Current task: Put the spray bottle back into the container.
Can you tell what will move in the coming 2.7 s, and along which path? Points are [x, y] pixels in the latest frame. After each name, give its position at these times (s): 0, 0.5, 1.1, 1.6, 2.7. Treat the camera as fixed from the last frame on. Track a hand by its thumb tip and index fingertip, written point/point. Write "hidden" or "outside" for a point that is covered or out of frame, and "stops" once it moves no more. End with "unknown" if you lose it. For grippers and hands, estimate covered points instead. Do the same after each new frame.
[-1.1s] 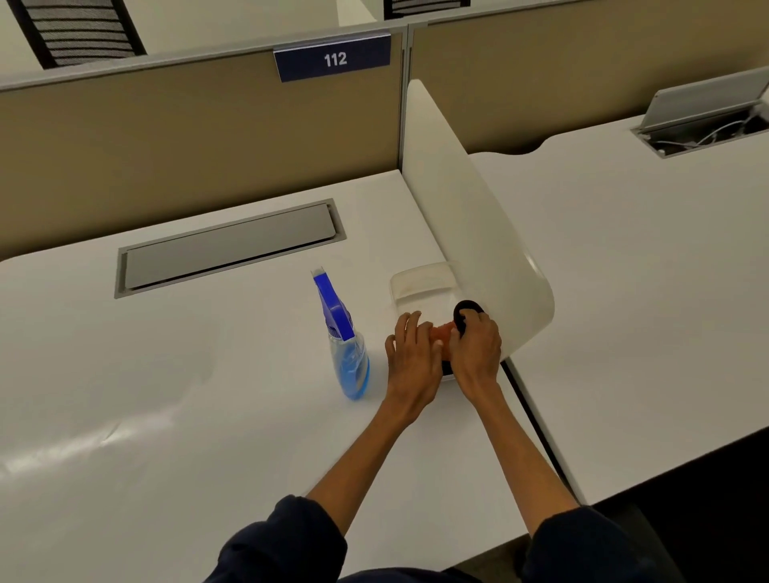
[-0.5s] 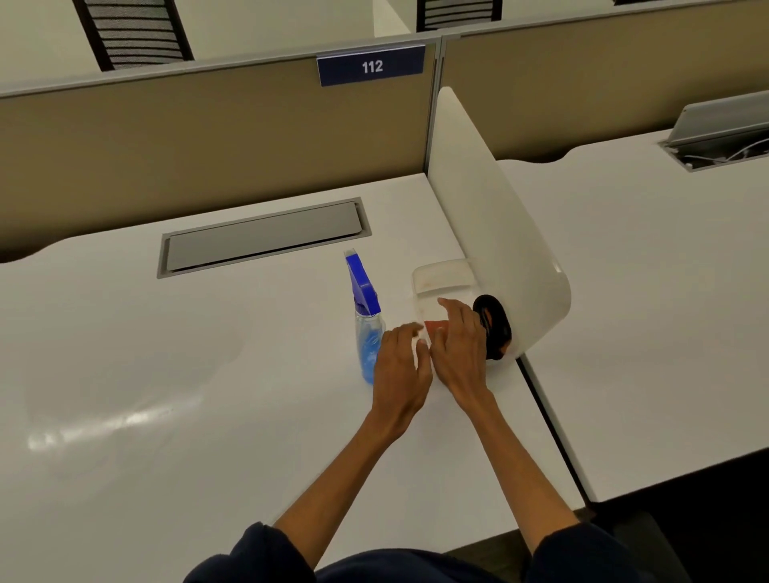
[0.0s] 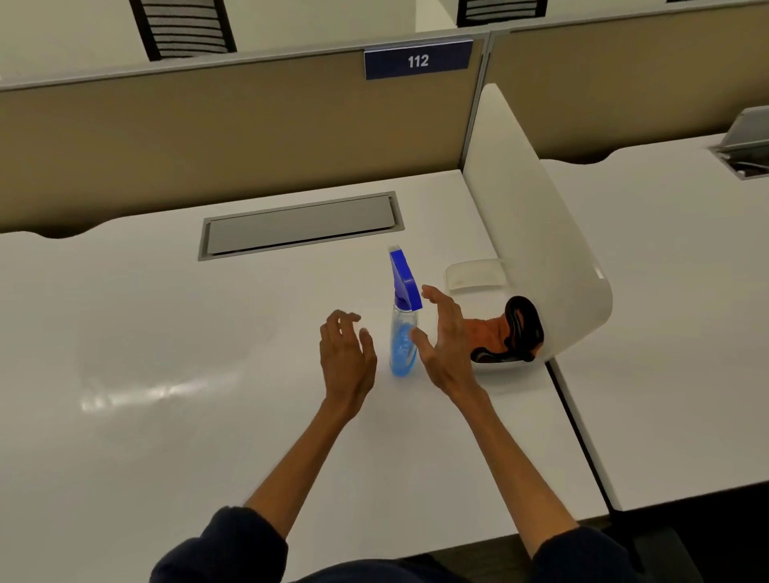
blue spray bottle: [405, 320] [403, 316] [417, 308] [496, 235] [492, 262]
left hand: [359, 330]/[357, 320] [382, 318]/[364, 293] stops
right hand: [408, 323]/[423, 291] [388, 326]/[413, 281] [396, 315]/[424, 292] [468, 231]/[513, 218] [469, 258]/[510, 248]

